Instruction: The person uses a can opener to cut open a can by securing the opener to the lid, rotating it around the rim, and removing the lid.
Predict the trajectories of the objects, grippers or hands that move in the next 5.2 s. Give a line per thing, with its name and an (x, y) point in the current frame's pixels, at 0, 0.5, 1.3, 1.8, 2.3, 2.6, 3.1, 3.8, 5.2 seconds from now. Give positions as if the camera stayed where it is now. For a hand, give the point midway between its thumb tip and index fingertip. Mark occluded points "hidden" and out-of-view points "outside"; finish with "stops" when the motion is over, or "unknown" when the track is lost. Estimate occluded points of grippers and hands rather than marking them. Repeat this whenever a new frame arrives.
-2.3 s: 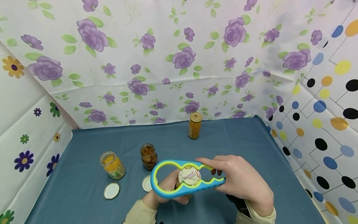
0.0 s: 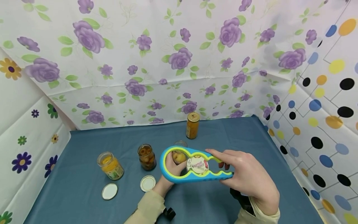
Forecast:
left hand: (184, 153) (180, 151) (180, 150) (179, 149) (172, 147) (166, 149) (178, 147) (191, 155) (188, 158)

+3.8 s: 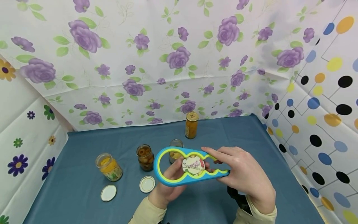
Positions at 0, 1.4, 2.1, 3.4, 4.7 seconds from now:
left hand: (190, 155) (187, 158) (186, 160) (188, 160) (187, 175)

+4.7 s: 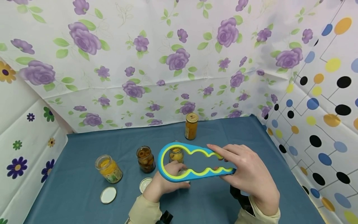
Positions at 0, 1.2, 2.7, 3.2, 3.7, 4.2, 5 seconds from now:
blue and green jar opener: (195, 163) (193, 164) (212, 147) (231, 138) (237, 137) (235, 137) (218, 148)
tall glass jar of orange fruit: (191, 128) (191, 128) (191, 128) (191, 128) (193, 127) (196, 130) (198, 151)
gold lid with logo: (192, 118) (192, 118) (192, 118) (192, 118) (193, 118) (197, 122) (197, 140)
left hand: (187, 176) (183, 181) (195, 139) (190, 126) (189, 126) (194, 128) (199, 148)
right hand: (211, 158) (209, 159) (228, 148) (245, 142) (252, 143) (249, 143) (233, 150)

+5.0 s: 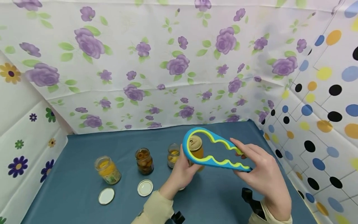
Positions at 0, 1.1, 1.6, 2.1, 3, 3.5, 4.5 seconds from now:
blue and green jar opener: (215, 151) (182, 163) (181, 162) (181, 163) (182, 167) (184, 173) (183, 172)
tall glass jar of orange fruit: (196, 153) (183, 173) (181, 172) (181, 174) (182, 177) stops
gold lid with logo: (195, 142) (184, 163) (182, 161) (182, 163) (183, 167) (185, 173) (184, 172)
left hand: (197, 150) (186, 163) (186, 162) (186, 166) (187, 172) (188, 177) (189, 175)
right hand: (230, 153) (195, 161) (193, 165) (193, 167) (194, 171) stops

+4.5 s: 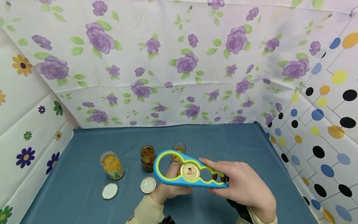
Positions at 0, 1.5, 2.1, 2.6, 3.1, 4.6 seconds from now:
blue and green jar opener: (189, 171) (191, 173) (190, 176) (190, 175) (194, 169) (216, 154)
tall glass jar of orange fruit: (188, 179) (190, 180) (189, 182) (189, 181) (190, 178) (204, 154)
gold lid with logo: (190, 171) (192, 174) (190, 176) (191, 175) (195, 169) (216, 154)
left hand: (194, 175) (196, 177) (193, 180) (193, 181) (195, 175) (208, 151)
right hand: (202, 173) (204, 174) (203, 177) (204, 176) (208, 171) (227, 162)

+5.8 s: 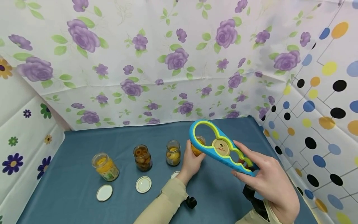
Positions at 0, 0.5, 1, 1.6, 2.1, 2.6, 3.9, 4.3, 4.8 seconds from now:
blue and green jar opener: (220, 147) (220, 147) (215, 149) (199, 156) (195, 160) (194, 161) (196, 159) (200, 155) (218, 146)
gold lid with logo: (221, 147) (220, 147) (215, 149) (199, 156) (195, 161) (195, 162) (197, 161) (200, 169) (201, 171)
left hand: (200, 144) (198, 146) (188, 150) (189, 148) (190, 152) (190, 153) (194, 154) (203, 163) (203, 167)
right hand: (231, 157) (231, 156) (226, 157) (212, 161) (207, 164) (207, 165) (211, 163) (215, 161) (231, 155)

